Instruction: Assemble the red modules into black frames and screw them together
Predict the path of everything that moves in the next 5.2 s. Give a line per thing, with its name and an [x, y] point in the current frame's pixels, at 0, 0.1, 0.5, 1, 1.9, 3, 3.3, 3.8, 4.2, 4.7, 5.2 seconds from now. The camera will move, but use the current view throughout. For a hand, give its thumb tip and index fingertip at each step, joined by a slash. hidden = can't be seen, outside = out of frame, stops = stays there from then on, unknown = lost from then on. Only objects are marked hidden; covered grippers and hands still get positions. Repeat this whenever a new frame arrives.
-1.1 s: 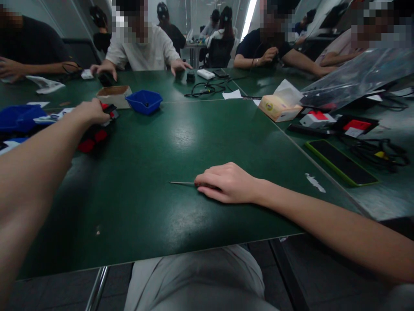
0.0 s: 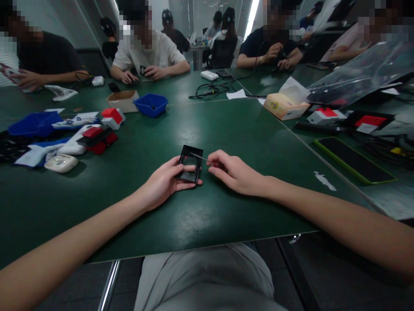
small screwdriver: [208, 160] [211, 170] [208, 171] [208, 173] [208, 177] [208, 175] [210, 167] [214, 161] [219, 154] [216, 154] [213, 153]
black plastic frame: [190, 165] [196, 169] [200, 174] [206, 180] [210, 179] stops
red and white module: [113, 117] [113, 117] [113, 117] [113, 117] [116, 114] [178, 159] [185, 171] [189, 177] stops
small black clip: hidden hidden hidden hidden hidden [141, 130] [141, 130] [141, 130] [147, 136] [159, 156] [168, 178]
left hand: [187, 163]/[195, 158] [194, 170]/[200, 158] [194, 181]/[201, 163] [191, 182]/[197, 177] [133, 112]/[128, 105] [186, 164]/[177, 145] [192, 183]/[189, 155] [166, 142]/[164, 135] [154, 139]/[151, 133] [167, 160]/[170, 152] [175, 180]/[182, 174]
right hand: [209, 171]/[207, 167] [207, 177]/[202, 169] [207, 176]/[207, 179] [208, 177]/[208, 179] [211, 179]/[209, 181] [210, 177]/[208, 179] [211, 171]/[212, 174] [211, 166]/[213, 171] [216, 156]/[215, 159] [217, 158]/[214, 158] [212, 152]/[211, 155]

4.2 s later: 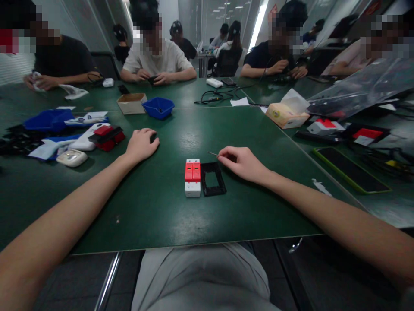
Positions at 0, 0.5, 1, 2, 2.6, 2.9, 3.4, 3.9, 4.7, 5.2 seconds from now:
small screwdriver: [221, 156] [219, 157] [216, 156] [208, 155] [208, 155] [208, 155] [208, 155] [208, 155] hidden hidden
black plastic frame: [212, 179] [212, 179] [212, 179] [212, 179] [212, 179] [212, 179] [214, 177] [225, 159] [214, 154] [204, 159]
red and white module: [193, 177] [193, 177] [193, 177] [193, 178] [196, 178] [196, 177] [195, 174] [192, 168] [193, 169] [193, 174]
small black clip: [153, 137] [164, 156] [172, 176] hidden hidden hidden hidden hidden hidden hidden
left hand: [159, 140]/[157, 135] [171, 161]/[174, 153] [178, 180]/[185, 174] [195, 197]/[198, 161] [198, 201]/[202, 165] [198, 201]/[199, 160] [197, 193]/[198, 157] [196, 187]/[191, 152] [196, 188]/[197, 151] [194, 187]/[200, 155]
right hand: [218, 159]/[217, 162] [218, 161]/[216, 162] [215, 155]/[213, 158] [213, 165]/[211, 168] [213, 168]/[211, 168] [215, 166]/[213, 168] [215, 163]/[212, 164] [221, 148]/[220, 148] [224, 146]/[218, 144] [220, 159]/[212, 151]

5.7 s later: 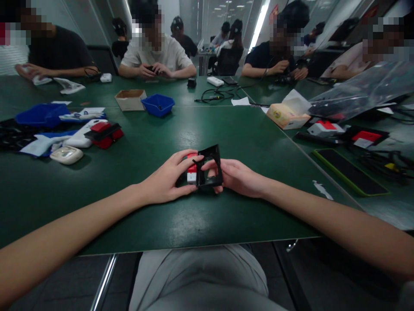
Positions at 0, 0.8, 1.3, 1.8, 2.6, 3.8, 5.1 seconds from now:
black plastic frame: [209, 168] [211, 165] [201, 170] [199, 167] [204, 165] [205, 161] [191, 171]
left hand: [195, 188]/[204, 158] [196, 192]/[201, 152] [196, 195]/[202, 156] [191, 185]/[200, 157] [194, 186]/[195, 157] [195, 186]/[196, 154] [193, 207]/[188, 146]
right hand: [219, 164]/[203, 170] [216, 176]/[209, 171] [210, 183]/[204, 177] [215, 177]/[204, 171] [215, 175]/[201, 173] [217, 161]/[204, 169] [205, 175]/[203, 171]

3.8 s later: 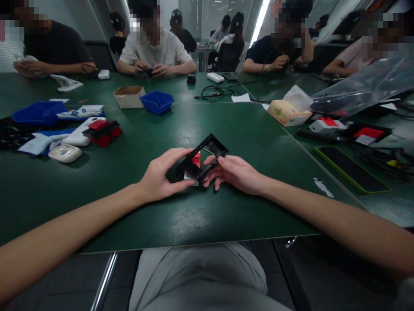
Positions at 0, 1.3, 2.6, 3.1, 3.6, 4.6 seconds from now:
black plastic frame: [204, 159] [191, 169] [183, 160] [186, 166] [187, 165] [190, 166]
red and white module: [194, 166] [194, 166] [207, 167] [208, 166] [212, 169] [218, 158]
left hand: [194, 184]/[195, 152] [193, 205]/[187, 144] [196, 185]/[181, 137] [199, 193]/[188, 142] [199, 195]/[186, 141] [198, 197]/[188, 141]
right hand: [217, 159]/[204, 166] [205, 173]/[203, 169] [204, 184]/[205, 147] [200, 189]/[206, 140] [204, 199]/[208, 148] [210, 184]/[213, 136]

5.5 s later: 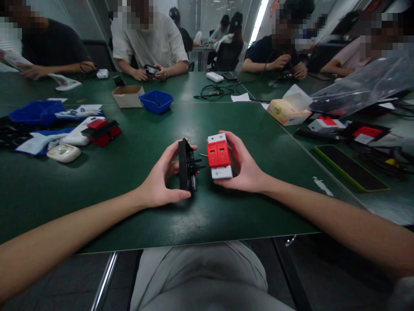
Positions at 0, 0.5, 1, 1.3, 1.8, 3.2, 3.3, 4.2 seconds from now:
black plastic frame: [186, 167] [188, 174] [195, 179] [193, 175] [198, 179] [191, 169] [187, 167] [173, 144]
red and white module: [219, 156] [217, 165] [212, 175] [209, 173] [204, 179] [204, 169] [200, 169] [162, 146]
left hand: [191, 200]/[189, 141] [193, 213]/[191, 146] [198, 211]/[201, 150] [199, 206]/[198, 147] [202, 212]/[204, 152] [199, 199]/[199, 148] [199, 196]/[198, 151] [165, 140]/[169, 137]
right hand: [213, 186]/[217, 131] [213, 187]/[218, 140] [211, 194]/[211, 151] [209, 194]/[212, 150] [205, 200]/[207, 156] [204, 199]/[219, 154] [199, 197]/[214, 156] [191, 191]/[184, 157]

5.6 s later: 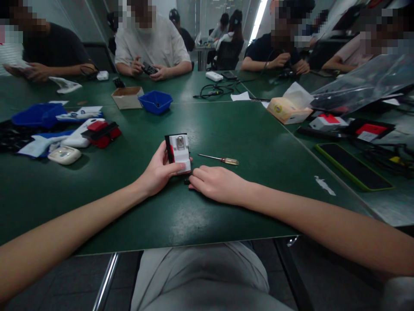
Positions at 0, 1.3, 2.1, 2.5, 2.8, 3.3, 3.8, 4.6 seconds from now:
black plastic frame: [169, 153] [177, 156] [178, 157] [178, 157] [178, 157] [177, 156] [175, 157] [177, 159]
red and white module: [179, 154] [189, 158] [191, 157] [191, 158] [191, 157] [190, 156] [186, 159] [187, 161]
small black clip: [188, 181] [191, 170] [192, 170] [193, 170] [193, 171] [194, 167] [192, 162] [191, 166]
left hand: [189, 166]/[181, 145] [198, 176]/[189, 143] [197, 176]/[188, 142] [198, 176]/[189, 142] [197, 178]/[189, 142] [197, 173]/[189, 144] [192, 162]/[189, 146] [194, 166]/[189, 151]
right hand: [189, 188]/[195, 184] [201, 174]/[193, 173] [201, 174]/[192, 173] [201, 174]/[193, 173] [201, 176]/[192, 175] [201, 173]/[194, 170] [199, 169]/[197, 165] [196, 171]/[194, 168]

